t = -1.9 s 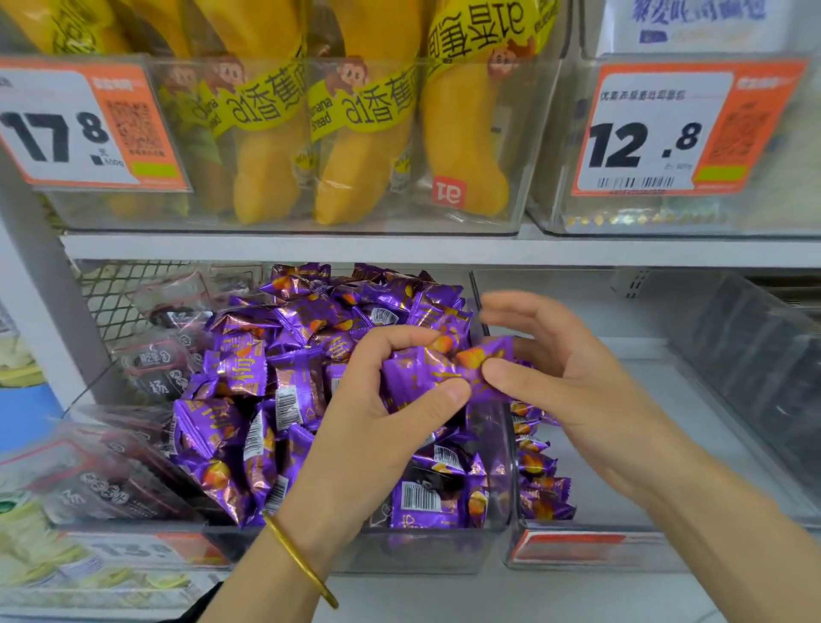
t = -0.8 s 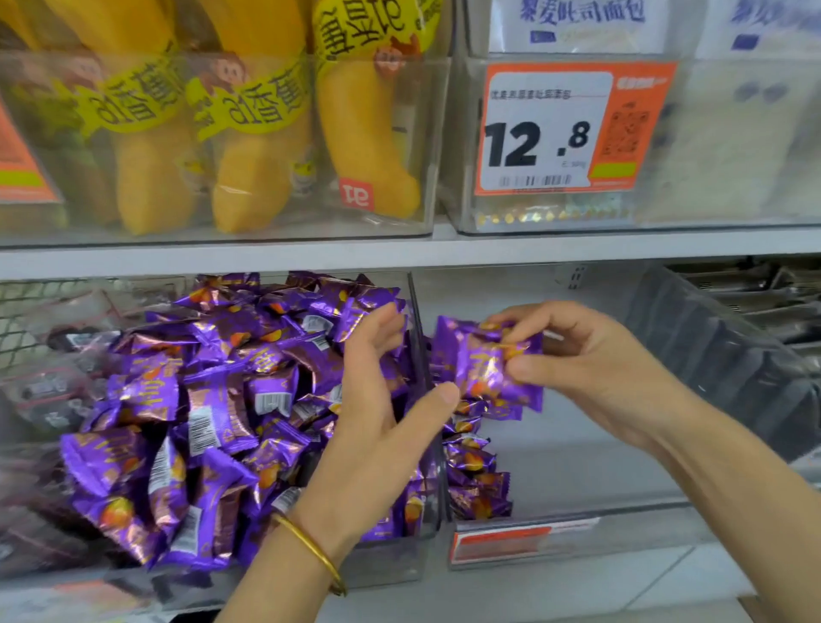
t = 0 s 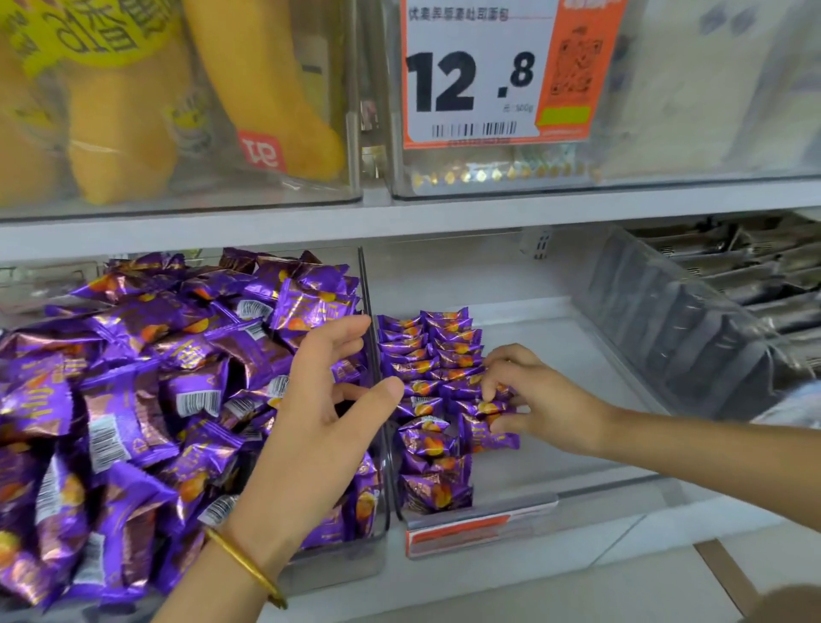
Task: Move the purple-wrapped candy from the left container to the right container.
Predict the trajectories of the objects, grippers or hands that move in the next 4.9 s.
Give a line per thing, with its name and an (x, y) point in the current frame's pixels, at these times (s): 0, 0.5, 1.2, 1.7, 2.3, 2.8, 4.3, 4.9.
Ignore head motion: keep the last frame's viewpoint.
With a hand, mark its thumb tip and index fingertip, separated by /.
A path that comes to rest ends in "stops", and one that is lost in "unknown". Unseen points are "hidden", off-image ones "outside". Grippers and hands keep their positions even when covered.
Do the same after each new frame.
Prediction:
bunch of purple-wrapped candies: (485, 416) (481, 421) (480, 421) (475, 420) (471, 426) (471, 422) (473, 432) (473, 432)
bunch of purple-wrapped candies: hidden hidden hidden hidden hidden hidden (291, 346) (241, 389)
left hand: (395, 378)/(378, 316) (388, 378)/(376, 318) (384, 379)/(374, 322) (369, 369)/(360, 316) (366, 369)/(353, 318) (337, 370)/(330, 314) (271, 378)/(252, 308) (249, 347)/(219, 390)
right hand: (495, 426)/(485, 399) (481, 425)/(500, 361) (505, 462)/(513, 453) (491, 458)/(500, 445) (478, 426)/(485, 419) (480, 415)/(494, 413) (289, 372)/(287, 291) (356, 292)/(331, 313)

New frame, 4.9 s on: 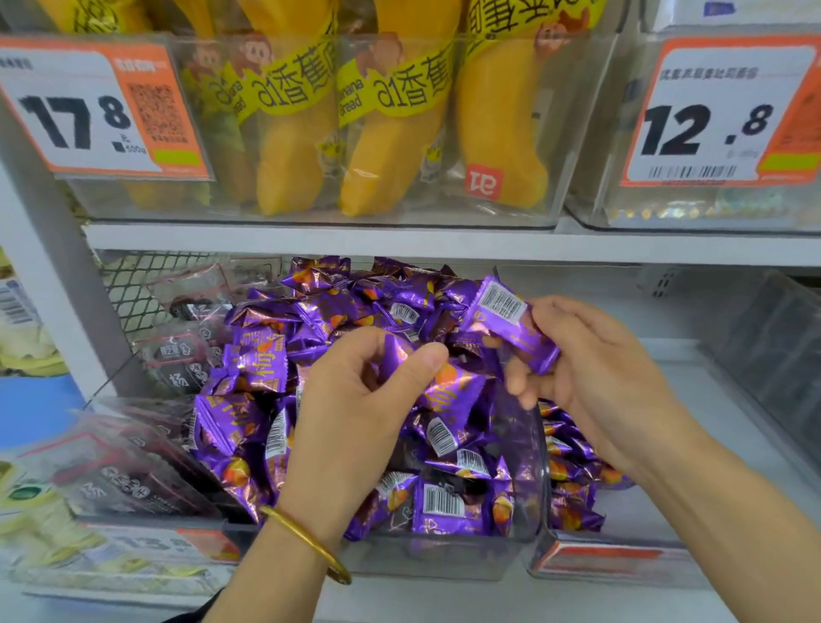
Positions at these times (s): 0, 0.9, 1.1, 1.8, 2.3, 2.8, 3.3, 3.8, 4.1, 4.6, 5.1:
bunch of purple-wrapped candies: (436, 379) (372, 358) (344, 337) (351, 343) (352, 334) (489, 372) (664, 428) (668, 508) (630, 510) stops
purple-wrapped candy: hidden hidden hidden (430, 381) (465, 364) hidden hidden hidden hidden hidden hidden
left hand: (462, 344)/(405, 377) (356, 334)/(354, 326) (314, 318)/(318, 313) (346, 332)/(345, 322) (338, 328)/(340, 315) (522, 407)/(497, 349) (635, 449)/(592, 359) (585, 401)/(565, 349) (534, 367)/(531, 334) (471, 360)/(496, 337) (500, 478)/(495, 425)
right hand: (525, 309)/(501, 324) (487, 378)/(434, 332) (405, 383)/(430, 341) (416, 389)/(450, 397) (493, 366)/(506, 382) (519, 423)/(521, 300) (694, 461)/(662, 400) (701, 540)/(678, 498) (697, 532)/(657, 485) (677, 497)/(673, 501) (556, 404)/(549, 392)

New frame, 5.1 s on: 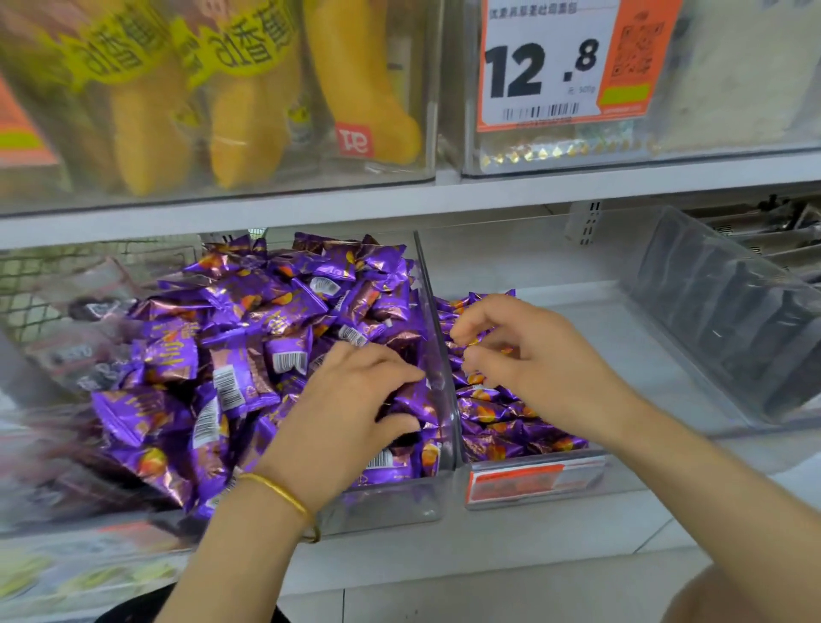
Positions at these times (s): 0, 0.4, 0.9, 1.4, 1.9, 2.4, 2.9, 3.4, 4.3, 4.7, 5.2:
purple-wrapped candy: hidden (397, 322) (454, 311) (488, 313) (619, 368) (619, 397) (621, 385) (625, 391) (623, 387) (620, 380) (596, 385)
purple-wrapped candy: hidden hidden hidden (443, 341) (593, 387) (588, 414) (589, 402) (594, 410) (591, 408) (589, 401) (584, 413)
left hand: (423, 426)/(420, 380) (373, 313)/(384, 311) (405, 408)/(403, 366) (435, 313)/(454, 297) (545, 391)/(559, 387) (516, 407)/(543, 398) (512, 414)/(540, 407) (505, 410)/(549, 415) (500, 414)/(546, 412) (497, 418)/(558, 410) (571, 417)/(555, 387)
right hand: (465, 350)/(451, 339) (454, 329)/(439, 308) (463, 318)/(455, 319) (501, 349)/(493, 317) (626, 380)/(621, 367) (633, 410)/(613, 391) (634, 396)/(615, 382) (637, 400)/(616, 387) (641, 398)/(610, 388) (632, 393)/(605, 381) (609, 393)/(591, 377)

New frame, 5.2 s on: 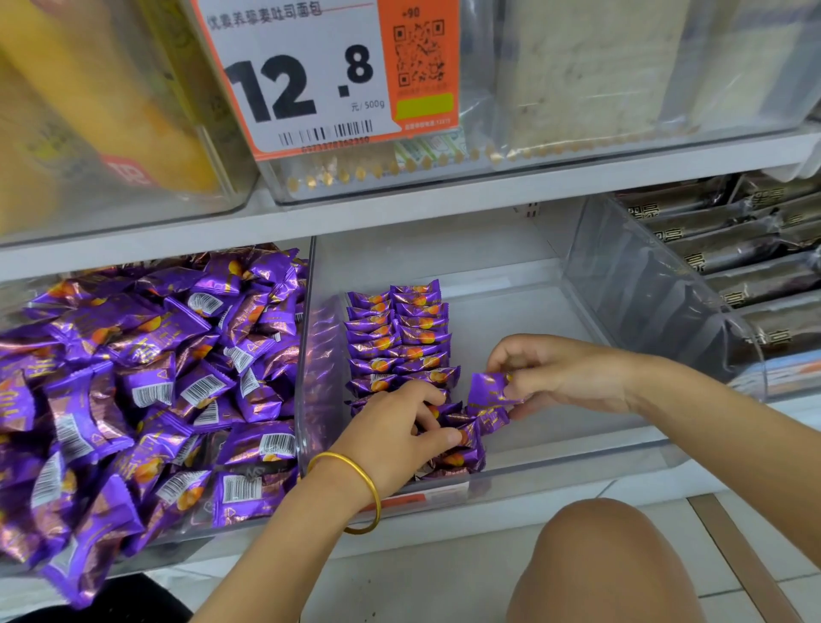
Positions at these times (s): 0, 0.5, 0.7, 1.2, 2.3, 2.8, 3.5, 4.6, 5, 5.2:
purple-wrapped candy: (494, 390) (490, 380) (482, 379) (488, 374) (491, 336) (465, 288) stops
purple-wrapped candy: (485, 417) (467, 413) (460, 415) (453, 414) stops
bunch of purple-wrapped candies: hidden hidden hidden hidden hidden hidden hidden (118, 473) (122, 452) (95, 445)
left hand: (460, 428)/(453, 394) (453, 418)/(456, 389) (453, 426)/(460, 397) (417, 413)/(440, 383) (444, 366)/(436, 327) (453, 358)/(428, 319) (388, 367)/(400, 331) (112, 459)/(95, 430) (47, 420)/(125, 415) (77, 443)/(88, 408)
right hand: (507, 397)/(488, 382) (492, 388)/(484, 377) (481, 386)/(476, 374) (481, 377)/(480, 375) (487, 335)/(490, 332) (476, 286)/(479, 278) (438, 299)/(426, 276) (197, 364)/(187, 356) (132, 421)/(139, 412) (119, 391)/(123, 384)

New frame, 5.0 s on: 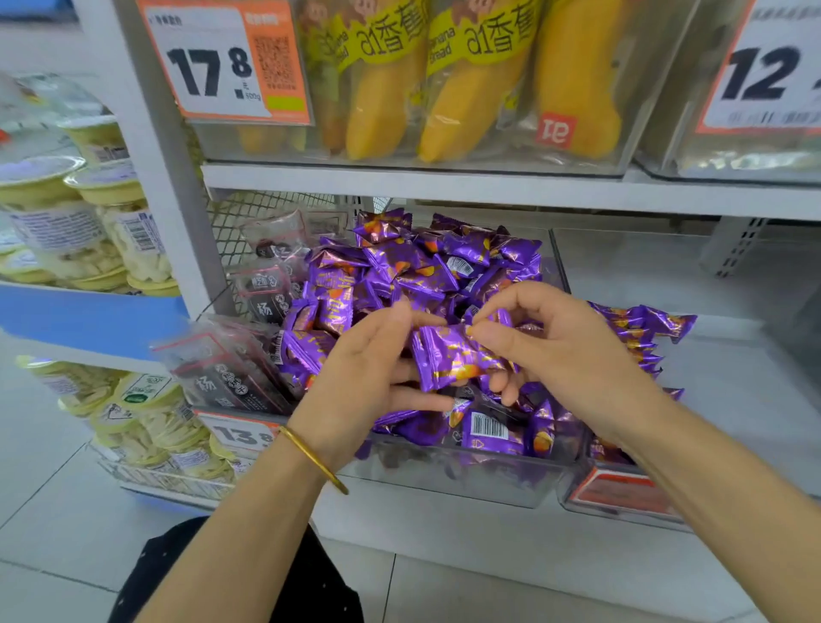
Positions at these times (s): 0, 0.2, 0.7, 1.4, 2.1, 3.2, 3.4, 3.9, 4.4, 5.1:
bunch of purple-wrapped candies: (455, 353) (438, 340) (375, 287) (503, 319) (582, 329) (690, 342) (681, 343) (679, 350) stops
left hand: (419, 307)/(448, 327) (435, 332)/(429, 311) (362, 290)/(368, 265) (459, 316)/(480, 298) (568, 365)/(559, 293) (632, 342)/(655, 291) (631, 342)/(654, 291) (634, 341)/(649, 292) (452, 302)/(444, 293) (425, 396)/(374, 314)
right hand: (468, 330)/(472, 325) (468, 302)/(466, 298) (407, 330)/(423, 270) (507, 351)/(524, 326) (572, 371)/(555, 284) (676, 364)/(681, 321) (665, 365)/(671, 320) (679, 369)/(688, 318) (502, 300)/(496, 234) (466, 361)/(455, 272)

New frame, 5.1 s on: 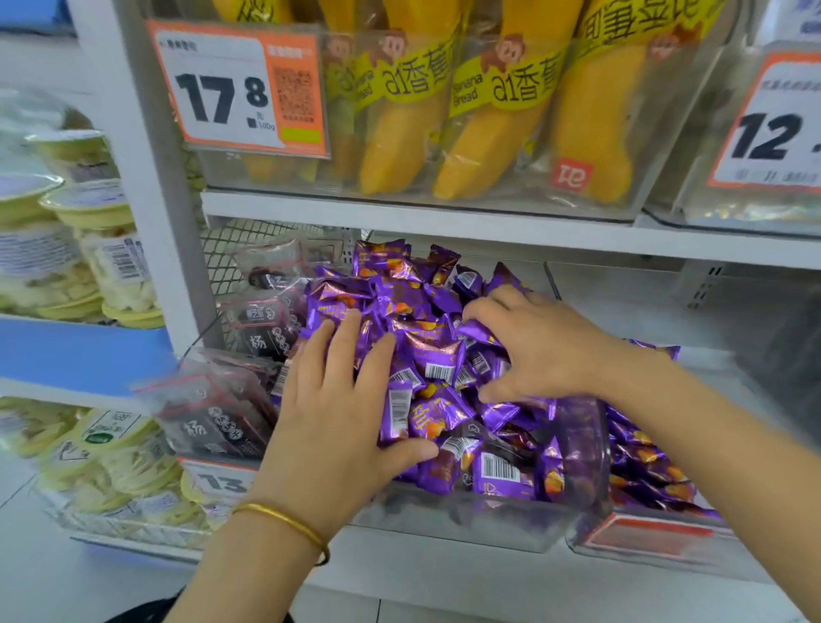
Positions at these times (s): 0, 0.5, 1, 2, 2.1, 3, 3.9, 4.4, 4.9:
bunch of purple-wrapped candies: (398, 409) (396, 387) (421, 343) (489, 328) (501, 331) (484, 337) (488, 346) (477, 351) (474, 346)
bunch of purple-wrapped candies: hidden (438, 352) (489, 319) (576, 300) (577, 304) (565, 321) (575, 313) (553, 310) (572, 331)
left hand: (436, 438)/(377, 348) (410, 435)/(386, 373) (434, 356)/(441, 312) (502, 327)/(482, 266) (521, 333)/(495, 265) (490, 328)/(475, 295) (493, 329)/(498, 336) (466, 305)/(510, 317) (486, 323)/(489, 318)
right hand: (472, 397)/(457, 305) (427, 362)/(426, 325) (485, 329)/(489, 306) (592, 308)/(577, 291) (590, 312)/(575, 294) (590, 312)/(550, 291) (599, 311)/(564, 302) (549, 358)/(566, 323) (589, 363)/(575, 330)

